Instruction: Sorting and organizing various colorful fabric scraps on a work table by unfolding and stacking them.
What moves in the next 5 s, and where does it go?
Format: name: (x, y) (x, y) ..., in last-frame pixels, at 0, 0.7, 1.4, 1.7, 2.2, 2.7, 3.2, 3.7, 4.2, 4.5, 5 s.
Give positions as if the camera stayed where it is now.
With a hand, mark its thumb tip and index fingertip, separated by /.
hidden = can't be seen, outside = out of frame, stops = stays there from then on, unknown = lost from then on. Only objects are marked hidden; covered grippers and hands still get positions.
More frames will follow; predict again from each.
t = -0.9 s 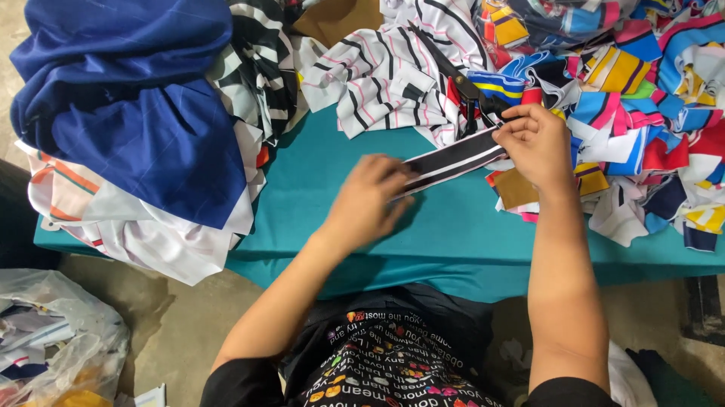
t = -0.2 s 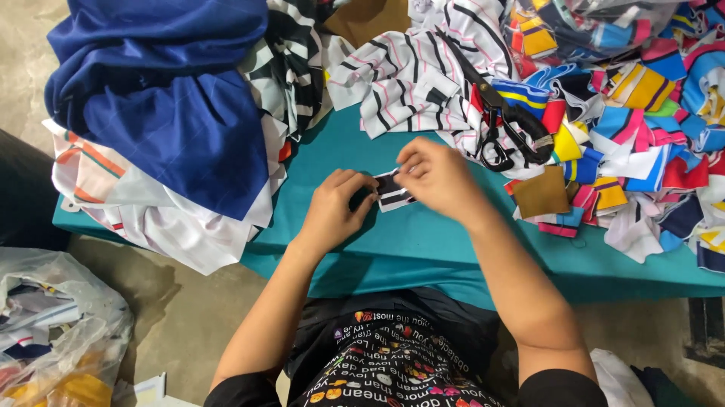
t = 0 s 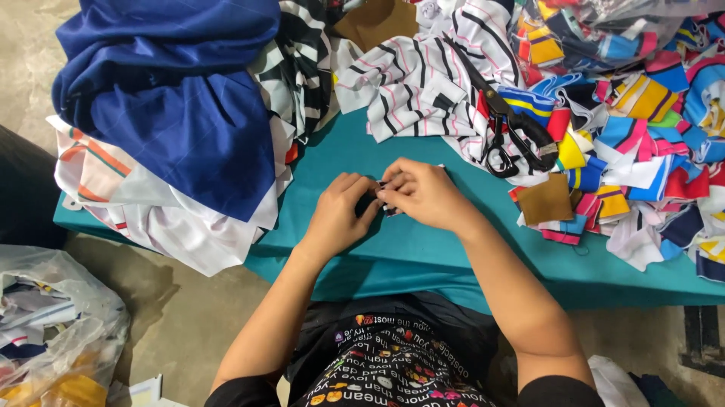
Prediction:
black fabric strip with white stripes: (387, 199) (401, 195) (437, 148) (440, 143) (434, 142) (444, 142) (435, 161) (421, 158) (430, 145) stops
left hand: (376, 200)/(377, 194) (410, 210)/(411, 159) (431, 157)/(438, 145) (430, 143)/(434, 139) (421, 135)/(430, 129) (421, 145)/(427, 131) (429, 159)/(444, 155) (428, 132)/(431, 146) (423, 148)/(429, 138) (428, 142)/(435, 124) (429, 151)/(435, 129)
right hand: (388, 192)/(387, 179) (421, 187)/(419, 182) (461, 143)/(456, 135) (445, 150)/(441, 135) (449, 141)/(447, 134) (459, 129)/(462, 124) (444, 135)/(448, 130) (429, 150)/(430, 149) (436, 145)/(437, 127) stops

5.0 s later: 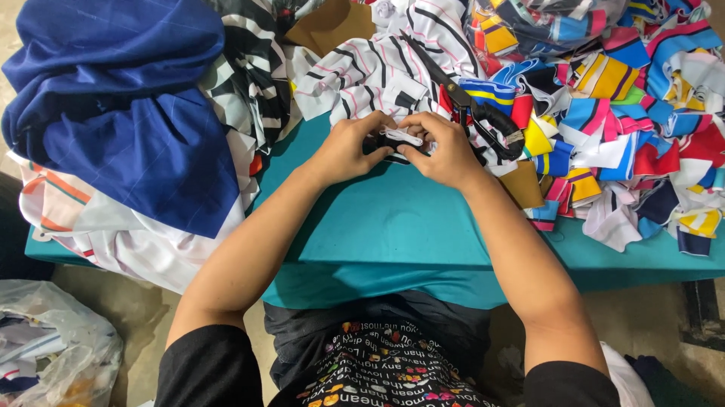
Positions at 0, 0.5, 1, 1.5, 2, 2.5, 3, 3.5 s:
black fabric strip with white stripes: (394, 144) (395, 140) (396, 142) (407, 143) (405, 135) (392, 132) (481, 90) (559, 76)
left hand: (390, 149)/(393, 126) (385, 145)/(388, 127) (388, 136)/(389, 130) (399, 144)/(395, 144) (405, 136)/(398, 135) (394, 139)/(393, 131) (471, 96)/(465, 92) (528, 100)/(513, 115)
right hand: (402, 144)/(401, 124) (403, 143)/(405, 135) (397, 149)/(396, 139) (409, 138)/(401, 133) (408, 129)/(405, 121) (405, 137)/(406, 125) (483, 95)/(488, 86) (564, 80)/(577, 86)

